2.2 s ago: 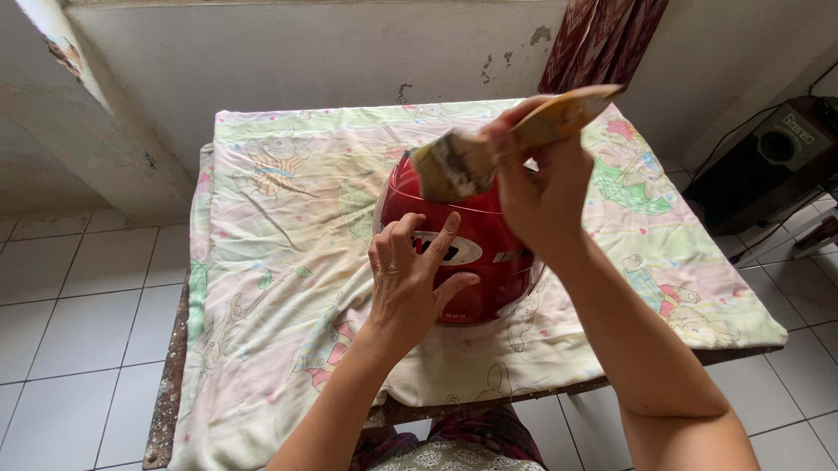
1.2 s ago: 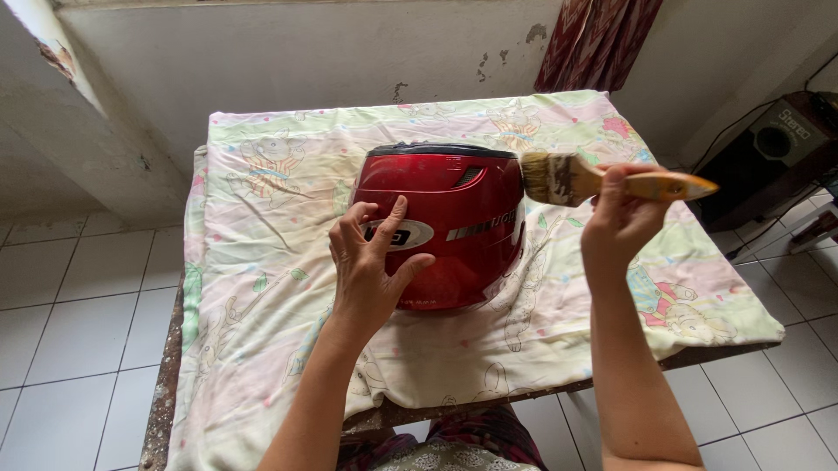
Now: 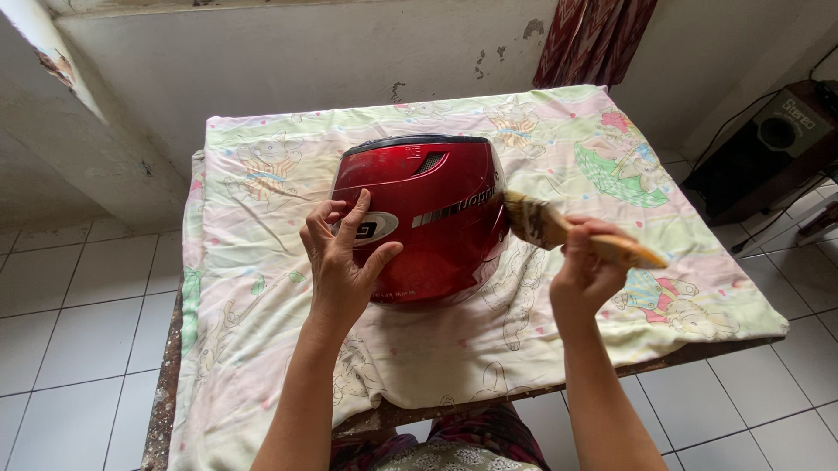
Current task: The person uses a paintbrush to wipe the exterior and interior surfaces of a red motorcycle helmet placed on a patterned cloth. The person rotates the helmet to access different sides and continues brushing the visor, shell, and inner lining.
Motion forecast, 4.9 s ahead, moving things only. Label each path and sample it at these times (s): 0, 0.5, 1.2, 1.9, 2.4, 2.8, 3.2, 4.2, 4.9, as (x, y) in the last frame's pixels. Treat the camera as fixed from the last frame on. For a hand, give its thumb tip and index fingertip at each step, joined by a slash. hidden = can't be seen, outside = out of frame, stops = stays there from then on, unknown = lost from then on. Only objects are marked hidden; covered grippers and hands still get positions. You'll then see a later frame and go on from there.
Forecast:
red motorcycle helmet: (420, 218) (418, 215) (444, 207) (454, 202) (459, 199) (462, 197) (456, 191) (456, 192) (453, 182)
wooden-handled paintbrush: (574, 232) (573, 243) (560, 287) (617, 250) (528, 312) (600, 263) (523, 271) (482, 257) (473, 301)
left hand: (404, 248)/(369, 195) (407, 243)/(369, 192) (436, 224)/(433, 185) (462, 216)/(406, 146) (419, 185)/(401, 153) (404, 186)/(413, 155) (425, 190)/(427, 154) (423, 195)/(406, 161) (416, 168)/(402, 146)
right hand: (575, 229)/(589, 227) (603, 234)/(604, 231) (561, 290)/(588, 290) (633, 257)/(652, 253) (525, 323)/(552, 324) (610, 271)/(632, 265) (513, 286)/(536, 285) (457, 276)/(478, 270) (462, 328)/(469, 320)

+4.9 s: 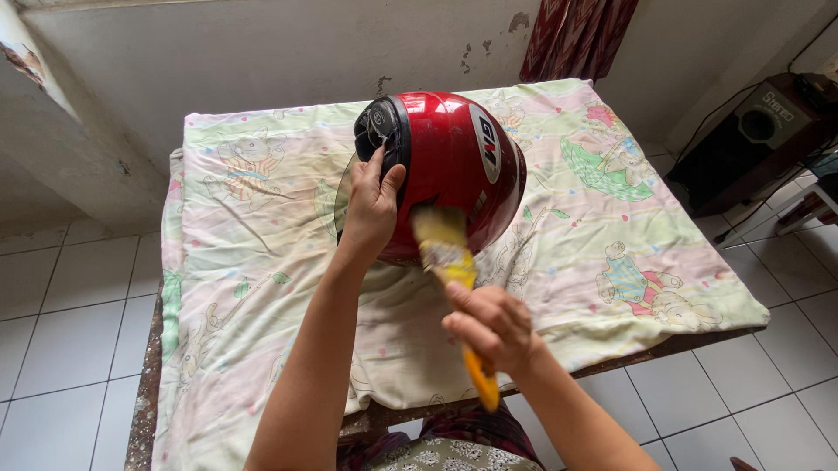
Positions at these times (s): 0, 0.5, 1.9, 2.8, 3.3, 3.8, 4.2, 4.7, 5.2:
red motorcycle helmet: (439, 178) (437, 177) (435, 175) (434, 178) (430, 181) (432, 193) (433, 198) stops
wooden-handled paintbrush: (460, 298) (505, 273) (459, 294) (527, 280) (585, 253) (519, 302) (597, 233) (517, 264) (599, 173)
left hand: (401, 164)/(386, 143) (401, 157)/(393, 138) (377, 144)/(386, 134) (368, 150)/(382, 136) (360, 160)/(373, 142) (357, 186)/(367, 163) (371, 206)/(369, 176) (374, 208)/(369, 180) (368, 213)/(364, 184)
right hand: (449, 325)/(455, 317) (506, 285)/(524, 277) (451, 308)/(457, 297) (529, 291)/(540, 281) (588, 261)/(605, 251) (504, 319)/(529, 316) (619, 229)/(630, 225) (513, 274)/(538, 273) (631, 152)/(629, 158)

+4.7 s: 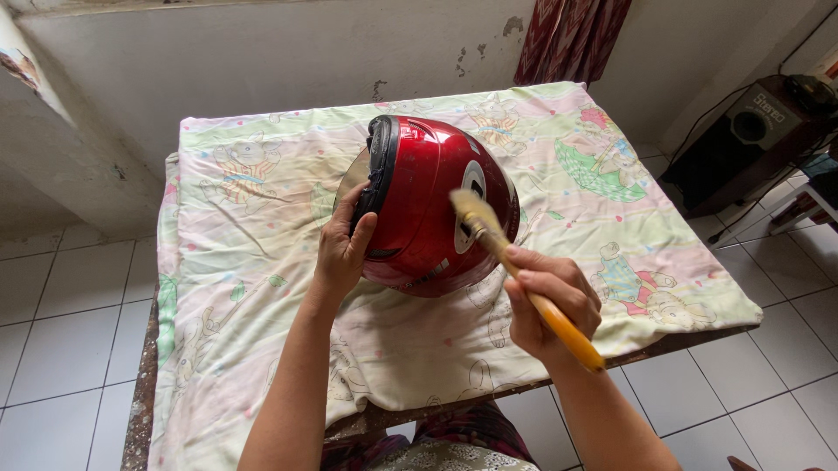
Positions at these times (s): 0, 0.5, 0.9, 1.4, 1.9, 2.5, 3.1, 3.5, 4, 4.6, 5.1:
wooden-handled paintbrush: (516, 270) (596, 178) (536, 189) (532, 125) (448, 132) (441, 53) (477, 104) (563, 112) (565, 236) (565, 254) (550, 258)
left hand: (373, 214)/(367, 185) (366, 218)/(362, 189) (366, 222)/(362, 193) (365, 226)/(362, 194) (367, 227)/(362, 196) (369, 227)/(364, 196) (365, 222)/(363, 193) (360, 220)/(359, 193) (355, 218)/(355, 192) (362, 211)/(359, 187) (368, 209)/(365, 184)
right hand: (511, 280)/(536, 279) (627, 158)/(626, 164) (529, 190)/(543, 187) (557, 94)/(556, 101) (434, 139)/(444, 126) (434, 25)/(443, 23) (469, 108)/(476, 92) (587, 81)/(585, 89) (574, 239)/(593, 233) (569, 259)/(591, 256) (576, 257)/(584, 251)

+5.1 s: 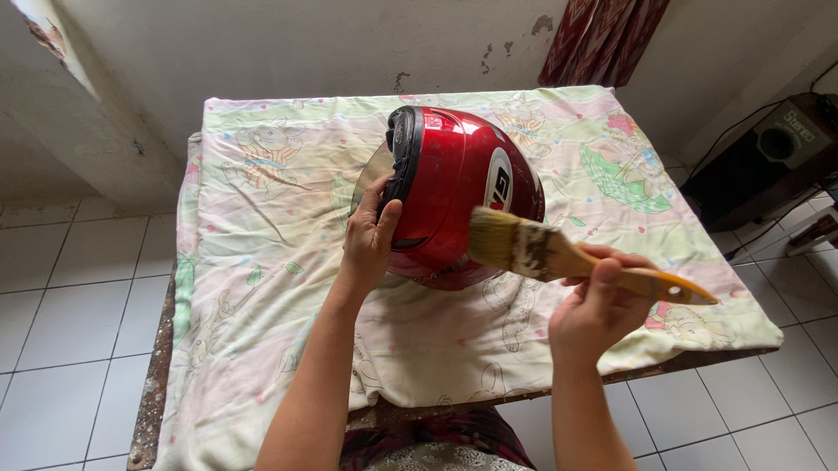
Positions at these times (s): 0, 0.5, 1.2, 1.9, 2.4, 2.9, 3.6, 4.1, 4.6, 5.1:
red motorcycle helmet: (452, 198) (455, 195) (455, 190) (438, 183) (435, 188) (429, 190) (434, 193) (442, 184) stops
wooden-handled paintbrush: (583, 263) (579, 291) (617, 265) (585, 254) (609, 243) (575, 249) (613, 222) (579, 275) (576, 275) (547, 290)
left hand: (397, 201)/(394, 176) (403, 196)/(396, 172) (400, 188)/(395, 167) (354, 176)/(366, 161) (346, 182)/(356, 166) (337, 184)/(352, 167) (343, 187)/(356, 170) (356, 171)/(367, 159) (360, 164)/(373, 151) (358, 160)/(373, 149)
right hand: (611, 264)/(618, 258) (582, 295)/(605, 299) (645, 267)/(652, 266) (621, 254)/(621, 254) (631, 244)/(635, 245) (604, 244)/(600, 249) (651, 228)/(647, 226) (612, 270)/(614, 267) (585, 273)/(599, 270) (545, 289)/(559, 282)

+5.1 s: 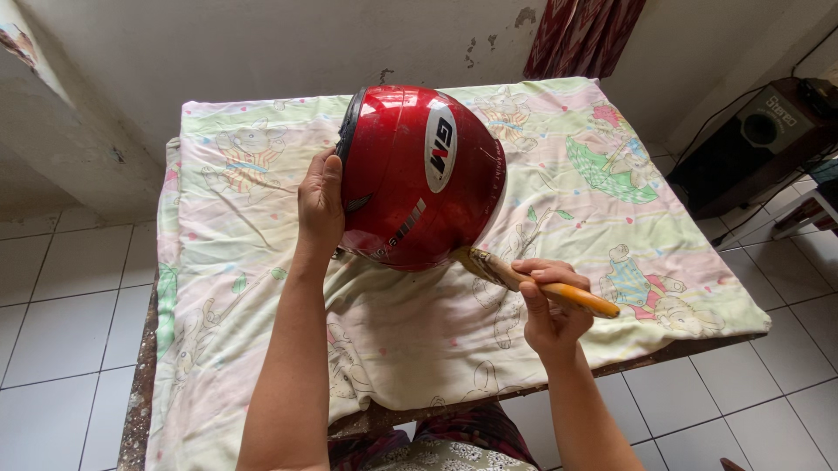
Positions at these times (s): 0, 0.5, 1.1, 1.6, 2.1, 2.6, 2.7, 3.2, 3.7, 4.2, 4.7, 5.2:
red motorcycle helmet: (422, 178) (421, 179) (424, 180) (425, 183) (430, 181) (434, 182) (433, 184) (436, 185) (433, 187) (431, 191) stops
wooden-handled paintbrush: (528, 284) (492, 285) (503, 289) (505, 281) (551, 237) (551, 246) (567, 223) (531, 176) (546, 121) (506, 110) (486, 69) (483, 92)
left hand: (332, 159)/(349, 147) (332, 159)/(349, 148) (335, 160)/(352, 147) (339, 162)/(353, 151) (350, 165)/(359, 152) (357, 168)/(362, 155) (356, 170)/(363, 157) (362, 178)/(365, 165) (365, 188)/(363, 168) (372, 200)/(368, 177) (375, 209)/(370, 182) (369, 212)/(368, 184)
right hand: (525, 282)/(539, 275) (485, 287)/(494, 280) (500, 288)/(512, 281) (508, 280)/(523, 271) (542, 240)/(567, 237) (561, 247)/(587, 241) (588, 220)/(604, 215) (521, 176)/(540, 172) (580, 89)/(579, 95) (498, 108)/(513, 104) (492, 27)/(495, 40) (475, 89)/(485, 81)

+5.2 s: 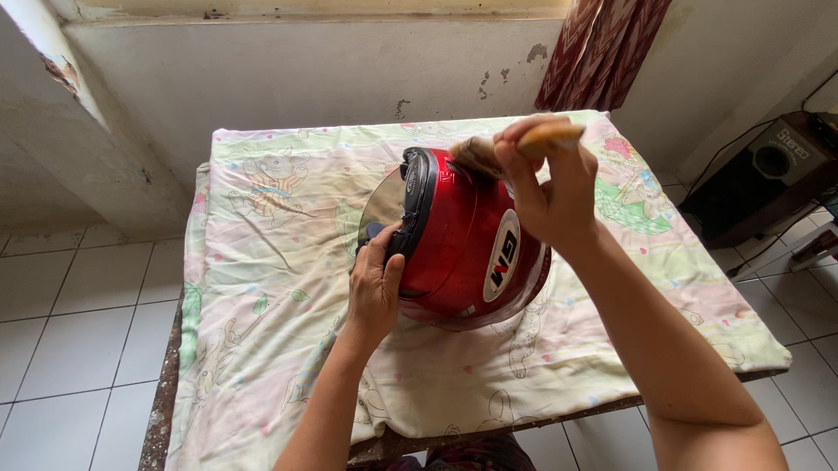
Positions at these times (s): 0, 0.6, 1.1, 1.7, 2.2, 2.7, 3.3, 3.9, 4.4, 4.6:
red motorcycle helmet: (458, 237) (453, 227) (446, 239) (436, 222) (431, 226) (434, 227) (439, 234) (435, 239) stops
wooden-handled paintbrush: (511, 148) (558, 170) (528, 199) (516, 196) (542, 171) (549, 166) (536, 196) (563, 199) (529, 212) (506, 241)
left hand: (397, 252)/(395, 224) (363, 201)/(378, 189) (414, 253)/(358, 210) (395, 189)/(362, 169) (403, 196)/(380, 151) (398, 192)/(393, 150) (430, 187)/(398, 161) (408, 191)/(389, 161) stops
right hand: (504, 145)/(513, 138) (546, 174)/(544, 157) (519, 200)/(514, 182) (464, 178)/(464, 146) (552, 135)/(530, 138) (572, 168)/(561, 160) (552, 204)/(549, 191) (600, 196)/(591, 196) (539, 219)/(549, 212) (520, 254)/(528, 241)

